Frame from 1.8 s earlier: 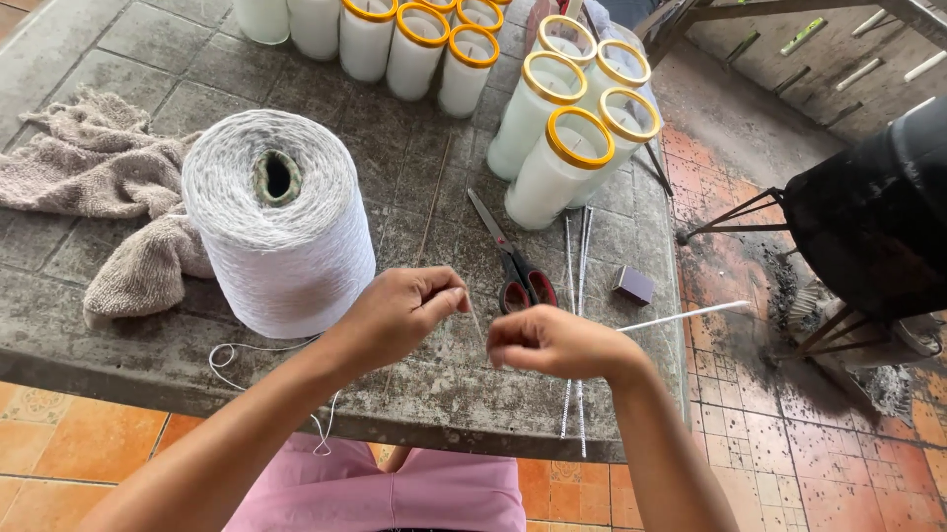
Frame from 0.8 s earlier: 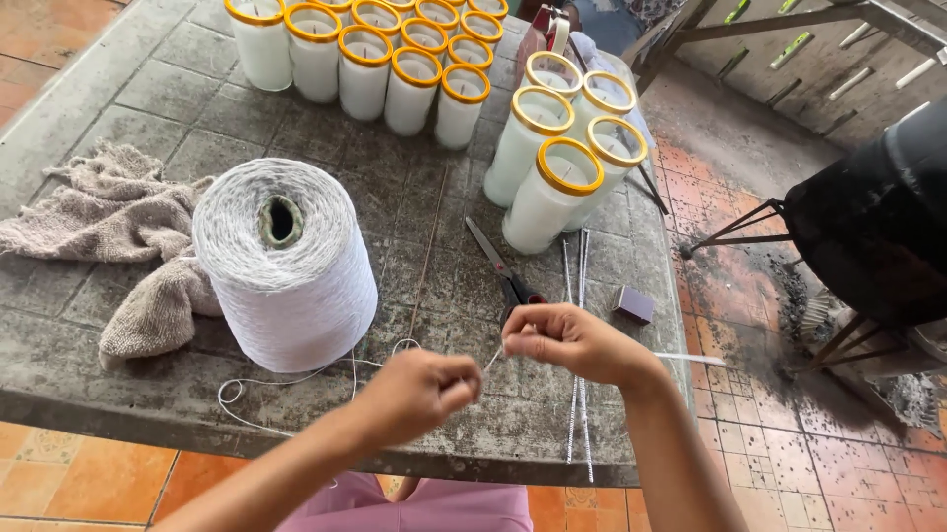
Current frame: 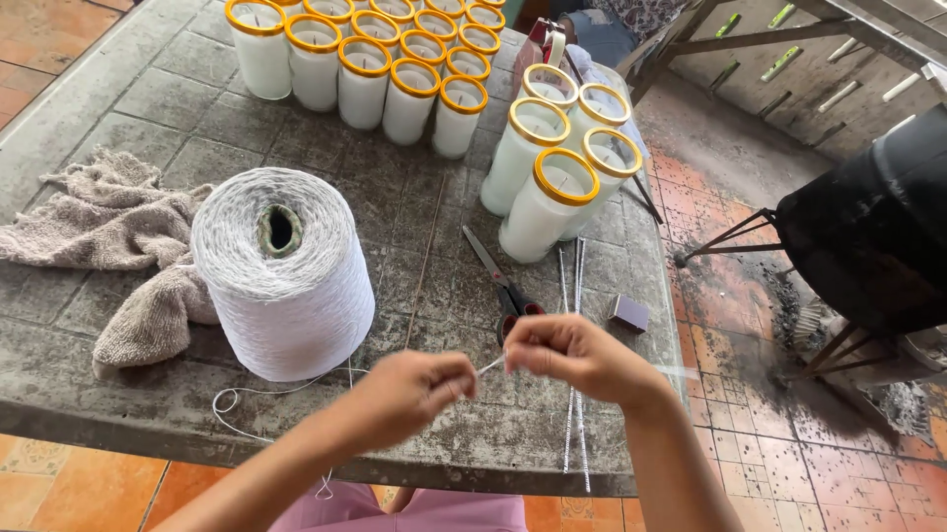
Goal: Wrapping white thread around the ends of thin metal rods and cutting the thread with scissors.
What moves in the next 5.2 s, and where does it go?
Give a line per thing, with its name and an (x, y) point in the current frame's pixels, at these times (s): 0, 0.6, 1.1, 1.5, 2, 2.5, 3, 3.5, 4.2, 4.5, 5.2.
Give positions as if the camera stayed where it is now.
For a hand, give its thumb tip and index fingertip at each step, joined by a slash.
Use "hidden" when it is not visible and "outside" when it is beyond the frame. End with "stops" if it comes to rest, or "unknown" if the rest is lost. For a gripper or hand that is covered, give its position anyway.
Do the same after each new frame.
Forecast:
thread-wrapped metal rod: (595, 364) (628, 370) (626, 368) (621, 368) (618, 365) (600, 371) (620, 371) (619, 368) (619, 368) (593, 368) (592, 373)
left hand: (472, 388)/(474, 400) (461, 332)/(471, 349) (463, 383)/(468, 401) (460, 383)/(464, 398) (456, 420)/(450, 431) (460, 381)/(460, 397) (453, 352)/(465, 367) (473, 414)/(472, 426) (465, 405)/(451, 413) (455, 322)/(446, 337) (442, 369)/(452, 378)
right hand: (509, 364)/(508, 376) (488, 358)/(478, 375) (485, 369)/(493, 384) (482, 368)/(487, 378) (488, 369)/(490, 378) (482, 398)/(480, 403) (480, 370)/(471, 389) (489, 365)/(491, 377) (491, 357)/(485, 361) (478, 372)/(473, 386) (476, 387)/(466, 400)

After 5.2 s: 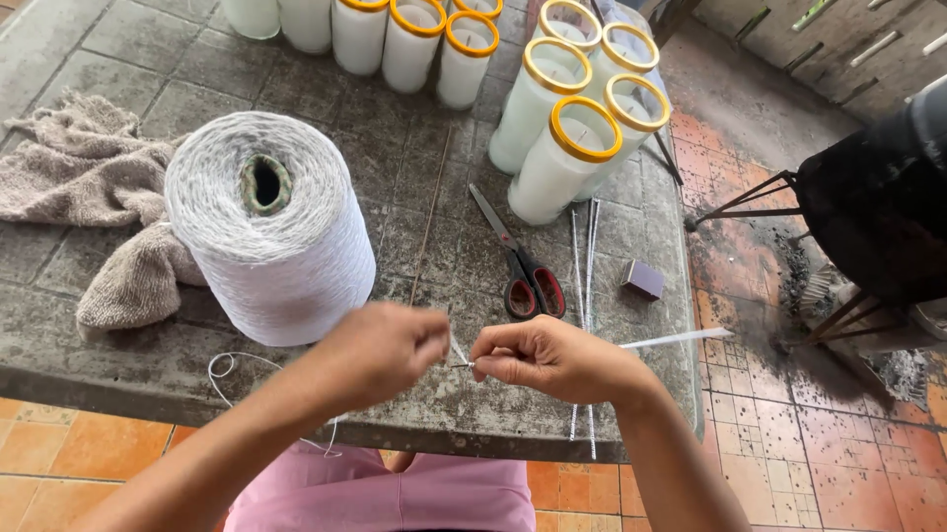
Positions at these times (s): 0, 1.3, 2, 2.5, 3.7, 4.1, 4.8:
thread-wrapped metal rod: (604, 349) (616, 351) (612, 352) (655, 368) (653, 391) (603, 395) (584, 392)
white thread strand: (244, 356) (221, 372) (232, 366) (261, 386) (263, 384) (270, 382) (279, 376)
left hand: (443, 340)/(454, 349) (455, 410)/(437, 425) (466, 323)/(459, 335) (483, 312)/(450, 325) (486, 357)/(468, 353) (460, 349)/(462, 343) (459, 320)/(459, 317)
right hand: (479, 361)/(469, 374) (483, 365)/(489, 378) (487, 368)/(483, 385) (485, 347)/(484, 360) (483, 350)/(494, 365) (475, 321)/(479, 322) (490, 310)/(487, 306)

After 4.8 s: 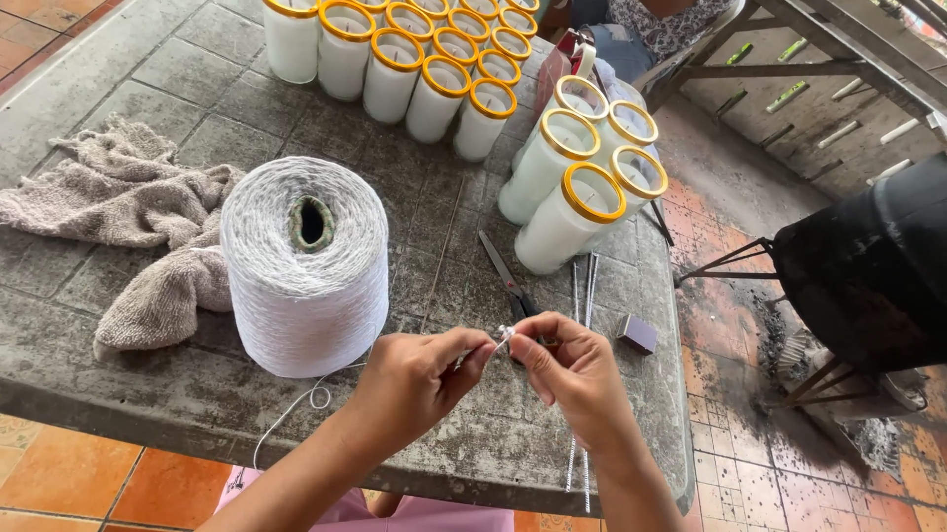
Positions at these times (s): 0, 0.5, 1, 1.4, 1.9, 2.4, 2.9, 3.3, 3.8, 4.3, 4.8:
red and black scissors: (513, 293) (513, 293) (513, 293) (513, 293) (472, 311) (490, 287) (524, 436) (545, 442) (531, 440) (509, 441) (502, 422)
thread-wrapped metal rod: (599, 429) (587, 450) (558, 470) (582, 480) (582, 470) (562, 473) (577, 469) (574, 483) (559, 487) (553, 483) (593, 471)
white thread strand: (318, 395) (327, 401) (319, 399) (310, 400) (312, 405) (326, 418) (350, 422) (350, 422) (347, 418) (326, 428) (326, 428)
left hand: (488, 352)/(487, 350) (472, 352)/(481, 381) (503, 397)/(494, 410) (512, 298)/(504, 309) (462, 360)/(449, 310) (485, 354)/(461, 290) (537, 513)/(553, 478) (552, 503)/(556, 470) (543, 488)/(539, 479) (534, 473)/(533, 476) (476, 484)/(489, 432)
right hand: (514, 346)/(510, 341) (510, 372)/(495, 362) (501, 380)/(495, 385) (529, 395)/(522, 401) (563, 383)/(556, 379) (548, 372)/(549, 369) (584, 366)/(584, 365) (575, 387)/(573, 384) (564, 388)/(556, 385) (563, 388)/(557, 384) (542, 405)/(540, 404)

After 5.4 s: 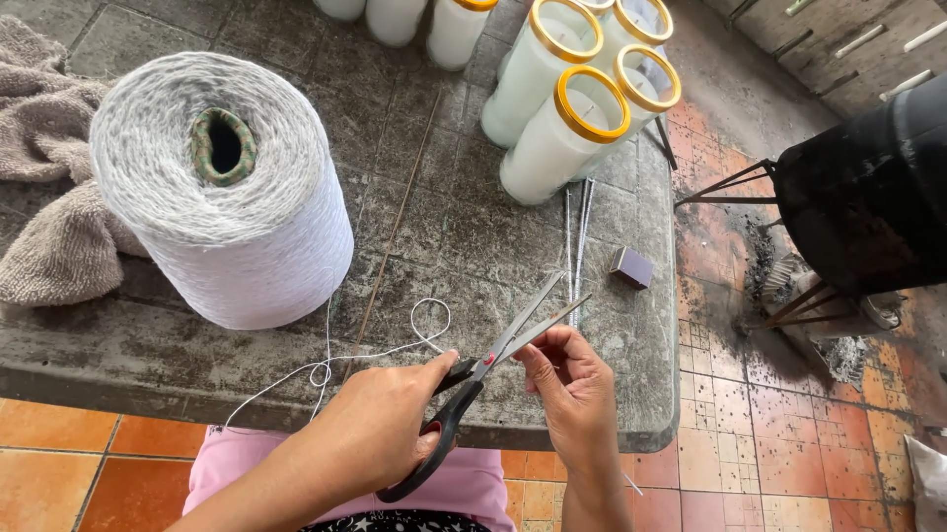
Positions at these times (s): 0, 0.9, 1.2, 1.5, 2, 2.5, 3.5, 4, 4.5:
red and black scissors: (481, 369) (420, 313) (430, 304) (447, 289) (436, 303) stops
thread-wrapped metal rod: (584, 421) (631, 411) (721, 387) (594, 359) (548, 349) (561, 339) (592, 303) (592, 332) (583, 342)
left hand: (439, 428)/(453, 354) (441, 377)/(419, 337) (433, 358)/(418, 318) (477, 340)/(480, 319) (533, 381)/(556, 321) (540, 339)/(562, 291) (533, 374)/(536, 322) unknown
right hand: (524, 351)/(523, 348) (518, 361)/(510, 351) (743, 295)/(766, 290) (721, 170)/(734, 161) (594, 245)/(597, 227) (551, 371)/(559, 331) (651, 299)/(658, 270) (666, 266)/(656, 239) (661, 249)/(663, 232)

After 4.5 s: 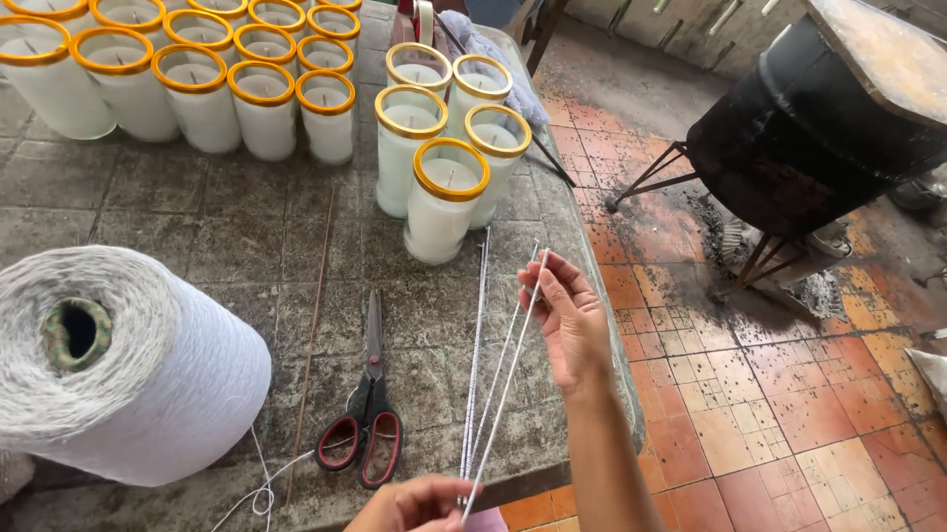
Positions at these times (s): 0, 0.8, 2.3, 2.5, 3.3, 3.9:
thread-wrapped metal rod: (506, 384) (480, 368) (463, 395) (486, 404) (445, 466) (440, 460)
right hand: (545, 279)/(546, 261) (487, 386)/(490, 347) (518, 340)/(480, 318) (524, 339)/(506, 313) (471, 365)/(468, 345) (475, 334)/(471, 338)

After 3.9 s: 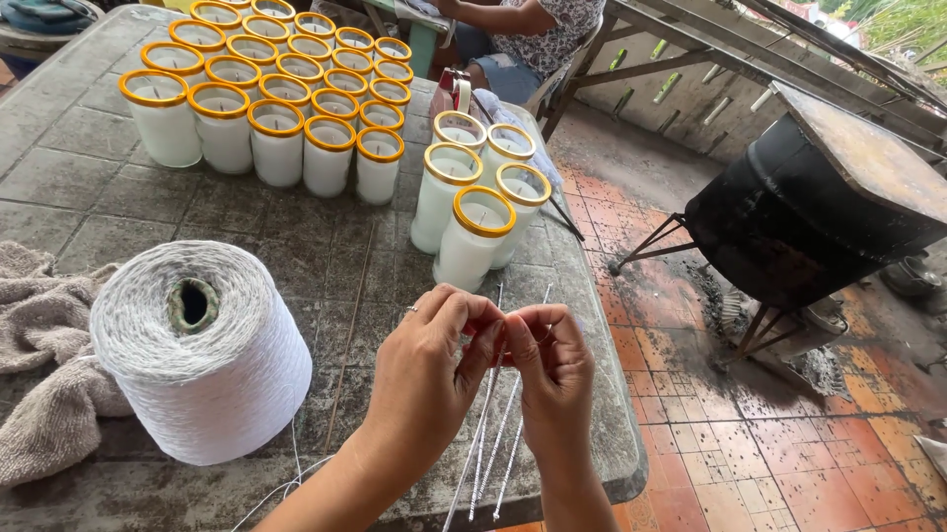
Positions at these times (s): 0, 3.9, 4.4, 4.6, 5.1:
thread-wrapped metal rod: (478, 429) hidden (484, 375) (480, 374) (463, 382)

